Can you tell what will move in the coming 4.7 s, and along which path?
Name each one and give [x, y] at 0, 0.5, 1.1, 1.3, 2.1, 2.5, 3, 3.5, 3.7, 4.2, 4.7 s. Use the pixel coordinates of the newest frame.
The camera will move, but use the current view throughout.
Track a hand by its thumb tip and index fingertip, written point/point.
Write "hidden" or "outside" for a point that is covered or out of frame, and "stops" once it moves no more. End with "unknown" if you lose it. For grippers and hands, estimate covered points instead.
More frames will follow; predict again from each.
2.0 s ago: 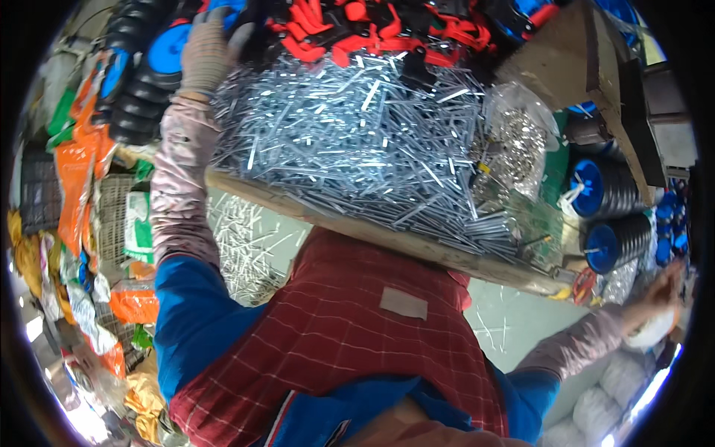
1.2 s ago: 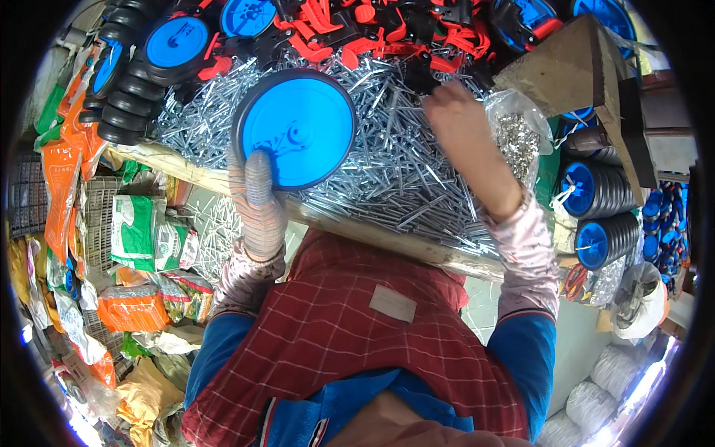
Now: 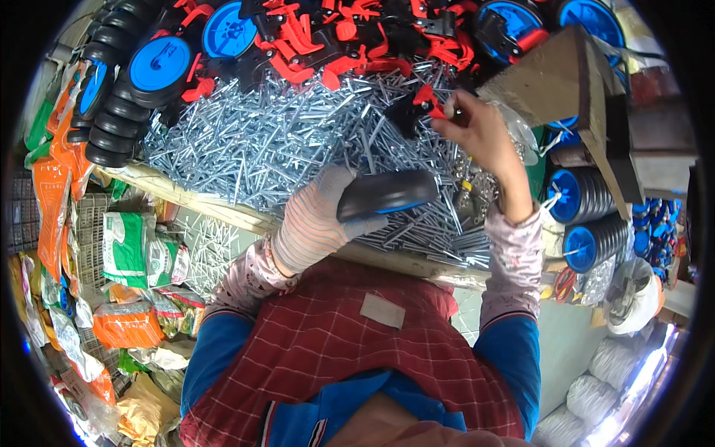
blue wheel with black tire: [387, 196] [417, 224] [446, 290] [453, 315] [428, 293] [431, 287] [430, 286] [432, 285] [439, 270] [498, 158] [471, 230]
steel axle pin: hidden hidden hidden [481, 276] hidden hidden hidden hidden [451, 238] [502, 155] [470, 231]
red and black brake bracket: [420, 108] [464, 198] [482, 264] [489, 294] [452, 266] [452, 258] [452, 256] [454, 255] [468, 243] [492, 210] [469, 288]
blue wheel with black tire: [581, 248] [581, 248] [564, 255] [505, 254] [454, 241] [456, 235] [456, 233] [457, 233] [463, 209] [464, 186] hidden
left hand: [375, 225]/[354, 179] [402, 255]/[400, 195] [423, 278]/[437, 273] [422, 312]/[454, 291] [401, 278]/[415, 278] [405, 275]/[418, 273] [405, 275]/[419, 272] [407, 272]/[421, 270] [422, 273]/[430, 243] [511, 152]/[487, 130] [472, 203]/[476, 165]
right hand: [436, 124]/[451, 117] [463, 227]/[472, 188] [573, 264]/[585, 267] [529, 255]/[540, 253] [489, 195]/[492, 188] [484, 194]/[489, 186] [489, 178]/[497, 181] [488, 178]/[492, 173] [494, 200]/[491, 190] [492, 174]/[487, 164] [508, 221]/[507, 202]

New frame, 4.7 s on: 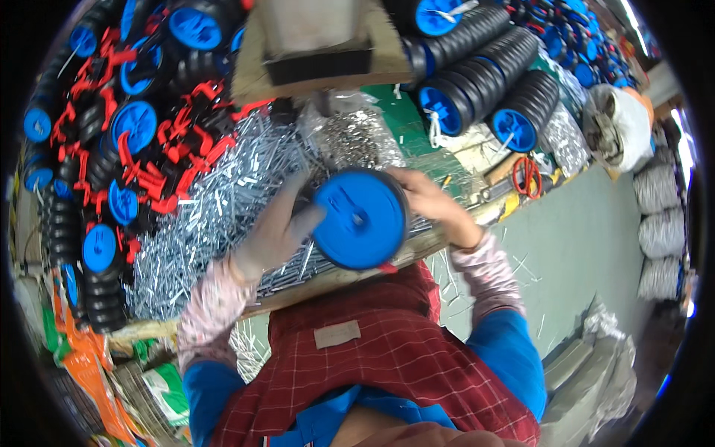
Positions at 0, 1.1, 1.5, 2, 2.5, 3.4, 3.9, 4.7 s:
row of stacked blue wheels: [525, 111] [550, 102] [505, 160] [452, 181] [459, 177] [452, 165] stops
white string: [508, 140] hidden hidden [392, 209] [327, 262] hidden hidden hidden
blue wheel with black tire: hidden hidden hidden hidden hidden [256, 284] [263, 257] [288, 257]
left hand: [313, 204]/[307, 171] [319, 277]/[326, 257] [367, 265]/[371, 236] [397, 225]/[385, 199] [254, 304]/[254, 299] [248, 305]/[237, 273] [250, 280]/[244, 245] [295, 278]/[271, 250]
right hand: [400, 180]/[392, 165] [553, 106]/[554, 110] [601, 133]/[591, 123] [534, 151]/[540, 146] [417, 201]/[411, 165] [302, 218]/[300, 212] [278, 255]/[256, 243] [259, 108]/[244, 96]

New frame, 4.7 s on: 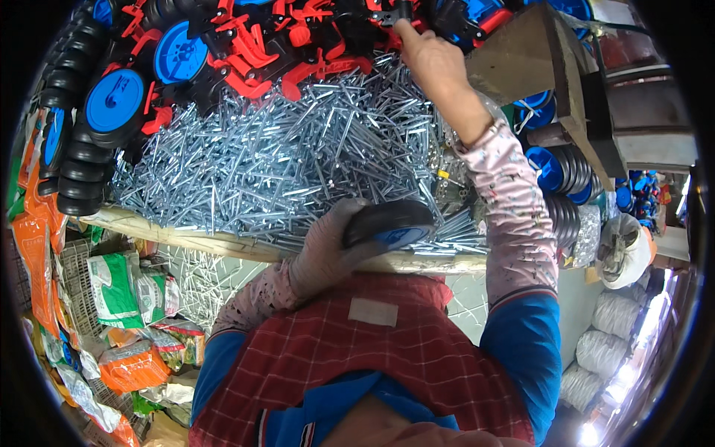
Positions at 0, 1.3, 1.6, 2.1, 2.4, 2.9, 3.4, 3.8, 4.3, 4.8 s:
blue wheel with black tire: [388, 226] [421, 304] [422, 309] [415, 315] [405, 301] [413, 293] [424, 286] [426, 280] [467, 168] [476, 141]
steel axle pin: hidden hidden hidden [431, 266] [418, 253] [431, 249] [446, 221] [457, 199] [469, 171] hidden
red and black brake bracket: [398, 16] [427, 262] [427, 267] [417, 276] [408, 265] [424, 259] [426, 252] [426, 243] [425, 207] [434, 174]
blue wheel with black tire: hidden [512, 214] [509, 222] [474, 223] [434, 211] [450, 224] [446, 226] [446, 220] [452, 193] [456, 171]
left hand: [383, 250]/[370, 209] [392, 294]/[411, 295] [396, 299]/[413, 298] [388, 306]/[402, 304] [385, 298]/[387, 287] [404, 290]/[398, 276] [393, 279]/[411, 272] [395, 274]/[415, 265] [484, 175]/[466, 140] [476, 133]/[456, 119]
right hand: [411, 52]/[405, 31] [518, 212]/[540, 198] [513, 213]/[537, 203] [464, 237]/[483, 220] [456, 207]/[470, 199] [458, 235]/[475, 211] [463, 166]/[465, 157] [462, 154]/[462, 149] [468, 170]/[470, 156] [474, 153]/[467, 144]

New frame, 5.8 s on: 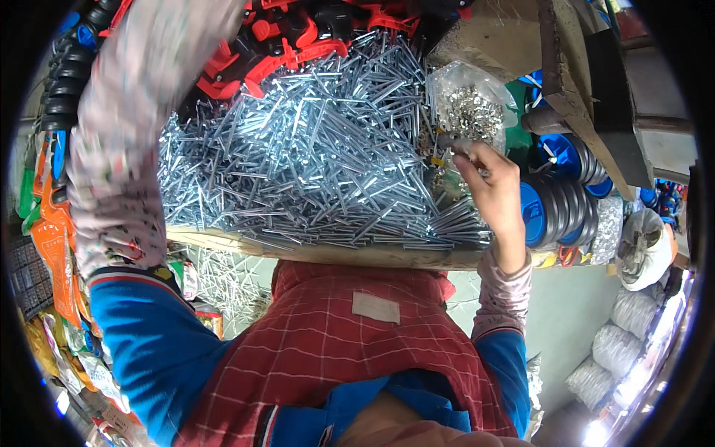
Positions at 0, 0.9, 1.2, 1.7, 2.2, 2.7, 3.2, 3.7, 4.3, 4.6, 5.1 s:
blue wheel with black tire: hidden [326, 96] [359, 164] [354, 176] [372, 216] [396, 257] [391, 289] [401, 301] [411, 296] [407, 296] [404, 288]
steel axle pin: hidden hidden [448, 154] [386, 182] [401, 200] [414, 216] [423, 234] [429, 249] [425, 266] [426, 257] [427, 243]
red and black brake bracket: hidden hidden hidden hidden [389, 2] [427, 176] [402, 246] [412, 262] [425, 264] [420, 266] [415, 254]
blue wheel with black tire: [532, 213] [532, 213] [532, 213] [532, 213] [532, 213] [532, 213] [526, 212] [488, 205] [446, 236] [436, 236] [433, 225]
right hand: [464, 160]/[462, 146] [435, 110]/[449, 100] [436, 158]/[436, 155] [387, 187]/[380, 164] [393, 21]/[412, 29] [439, 203]/[450, 180] [551, 222]/[568, 216] [504, 217]/[517, 211] [463, 255]/[477, 229] [469, 165]/[472, 158] [465, 144]/[467, 142]

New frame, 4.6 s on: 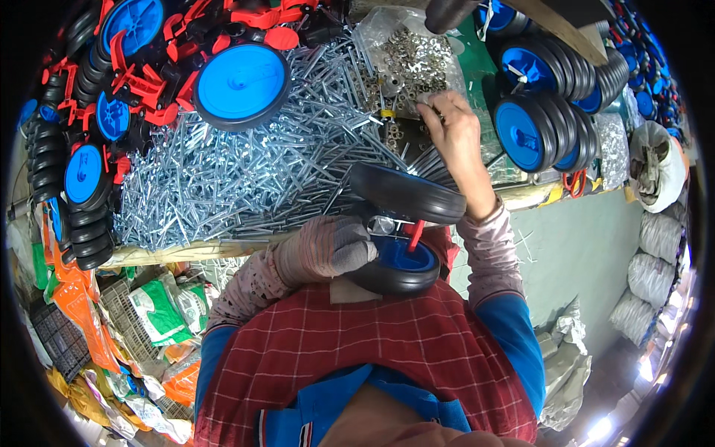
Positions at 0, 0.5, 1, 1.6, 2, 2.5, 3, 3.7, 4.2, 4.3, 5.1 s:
blue wheel with black tire: [390, 265] [383, 257] [386, 169] [415, 62] [516, 200] hidden hidden hidden hidden hidden hidden
steel axle pin: [402, 218] [397, 203] [391, 185] hidden hidden hidden hidden hidden hidden hidden hidden
red and black brake bracket: [397, 229] [386, 217] [406, 173] [425, 129] hidden hidden hidden hidden hidden hidden hidden
blue wheel with black tire: [408, 193] [401, 182] [389, 100] [391, 109] hidden hidden hidden hidden hidden hidden hidden
blue wheel with black tire: [241, 85] [241, 85] [241, 85] [241, 85] [241, 85] [248, 84] [237, 153] [290, 148] [335, 217] [346, 235] [358, 242]
steel axle pin: hidden hidden hidden hidden hidden hidden hidden [282, 150] [312, 162] [336, 172] [367, 193]
red and black brake bracket: hidden hidden hidden hidden hidden hidden hidden [237, 50] [307, 81] [337, 105] [374, 189]
left hand: [360, 261]/[373, 254] [355, 252]/[366, 242] [379, 186]/[358, 126] [391, 50]/[382, 44] [287, 129]/[279, 86] [229, 81]/[216, 56] [197, 183]/[194, 146] [243, 172]/[250, 136] [303, 222]/[292, 212] [292, 215]/[298, 227] [338, 256]/[331, 216]
right hand: [425, 108]/[426, 100] [413, 89]/[416, 87] [427, 113]/[424, 99] [428, 78]/[419, 73] [537, 172]/[526, 156] [405, 140]/[405, 128] [380, 136]/[390, 125] [294, 110]/[268, 80] [356, 76]/[340, 73] [383, 102]/[364, 97] [414, 195]/[390, 182]

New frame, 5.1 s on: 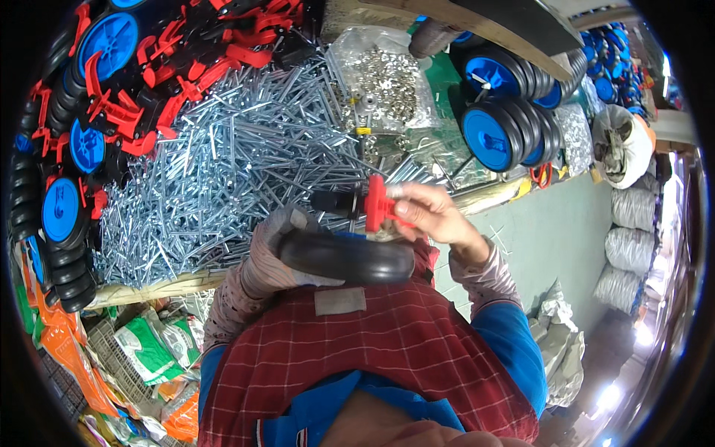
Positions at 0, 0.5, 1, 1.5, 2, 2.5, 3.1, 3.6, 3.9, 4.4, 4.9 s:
blue wheel with black tire: [346, 257] [364, 284] [373, 280] [377, 278] [389, 266] [377, 266] [373, 261] [372, 259] stops
steel axle pin: [351, 209] [367, 218] [375, 219] [383, 221] [396, 212] hidden hidden hidden hidden hidden hidden
red and black brake bracket: [360, 205] [369, 242] [378, 243] [375, 243] [392, 235] [377, 229] [370, 220] [366, 218] [366, 221] [363, 217] [364, 214]
blue wheel with black tire: [487, 137] [481, 141] [486, 119] [419, 163] [400, 182] [385, 195] [375, 186] [371, 184] [370, 185] [366, 185] [367, 176]
left hand: [330, 272]/[319, 234] [331, 293]/[334, 276] [344, 294]/[346, 273] [346, 289]/[353, 267] [368, 276]/[377, 243] [349, 272]/[359, 254] [338, 260]/[350, 247] [341, 261]/[349, 247] [341, 262]/[349, 247] [341, 264]/[349, 245] [347, 266]/[349, 233]
right hand: [396, 206]/[372, 196] [509, 151]/[509, 141] [480, 134]/[511, 132] [439, 145]/[453, 136] [418, 175]/[428, 156] [406, 125]/[408, 116] [392, 101]/[390, 98] [388, 102]/[387, 94] [375, 87]/[375, 79] [383, 97]/[382, 91] [392, 92]/[385, 92]

